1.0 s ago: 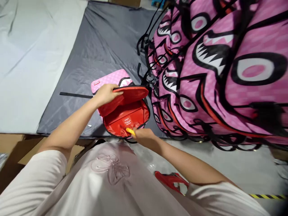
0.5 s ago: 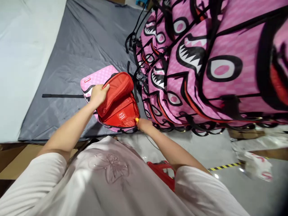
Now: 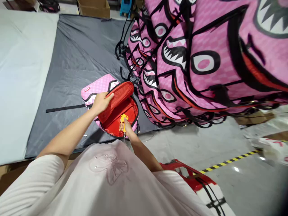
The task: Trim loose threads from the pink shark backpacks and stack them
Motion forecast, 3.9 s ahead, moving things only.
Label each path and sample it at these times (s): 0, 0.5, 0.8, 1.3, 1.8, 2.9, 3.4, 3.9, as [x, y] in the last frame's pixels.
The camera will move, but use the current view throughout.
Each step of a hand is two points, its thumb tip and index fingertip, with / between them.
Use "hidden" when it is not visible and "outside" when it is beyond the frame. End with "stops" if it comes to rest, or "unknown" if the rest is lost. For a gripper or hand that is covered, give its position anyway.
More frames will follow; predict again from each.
pink shark backpack with red lining: [111, 106] [113, 103] [114, 105] [114, 106] [107, 108] [119, 116] [116, 115] [109, 111]
yellow corded thread trimmer: [123, 121] [125, 120] [122, 122] [118, 127] [136, 115] [146, 124] [142, 117] [131, 107]
left hand: [113, 94]/[108, 100] [111, 90]/[106, 96] [111, 90]/[106, 96] [106, 86]/[100, 92] [107, 94]/[104, 99] [124, 109]/[119, 112] [121, 109]/[117, 113] [99, 90]/[99, 93]
right hand: [124, 115]/[121, 121] [123, 118]/[121, 123] [123, 118]/[120, 123] [115, 126]/[117, 129] [133, 120]/[138, 119] [142, 121]/[143, 125] [138, 118]/[141, 119] [131, 114]/[137, 111]

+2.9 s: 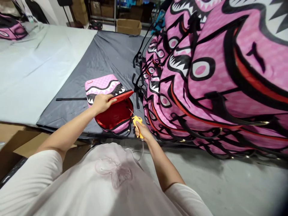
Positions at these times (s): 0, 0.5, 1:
pink shark backpack with red lining: [110, 104] [108, 104] [105, 101]
yellow corded thread trimmer: [137, 124] [135, 117] [126, 104]
left hand: [115, 99]/[112, 102] [113, 99]/[110, 102] [101, 81]/[101, 84]
right hand: [134, 119]/[134, 124] [131, 116]/[134, 119] [125, 110]/[130, 108]

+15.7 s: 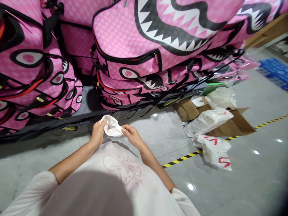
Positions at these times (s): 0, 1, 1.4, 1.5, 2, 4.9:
white tissue: [112, 127] [128, 133] [124, 135] [124, 135] [128, 133] [130, 141]
left hand: [108, 118]/[109, 121] [129, 141]/[128, 138] [131, 139]/[123, 143] [130, 136]/[123, 143] [127, 135]/[124, 141] unknown
right hand: [121, 129]/[121, 129] [131, 120]/[132, 125] [129, 123]/[128, 127] [130, 123]/[129, 126] [139, 115]/[136, 118] [129, 138]/[130, 142]

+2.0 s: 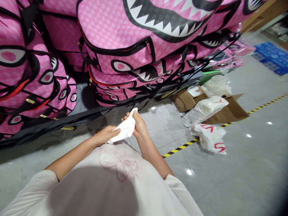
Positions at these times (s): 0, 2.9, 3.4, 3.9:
white tissue: [124, 128] [128, 136] [127, 136] [127, 133]
right hand: [134, 109]/[131, 113] [127, 133]/[129, 137] [127, 132]/[128, 136] [127, 127]/[127, 128]

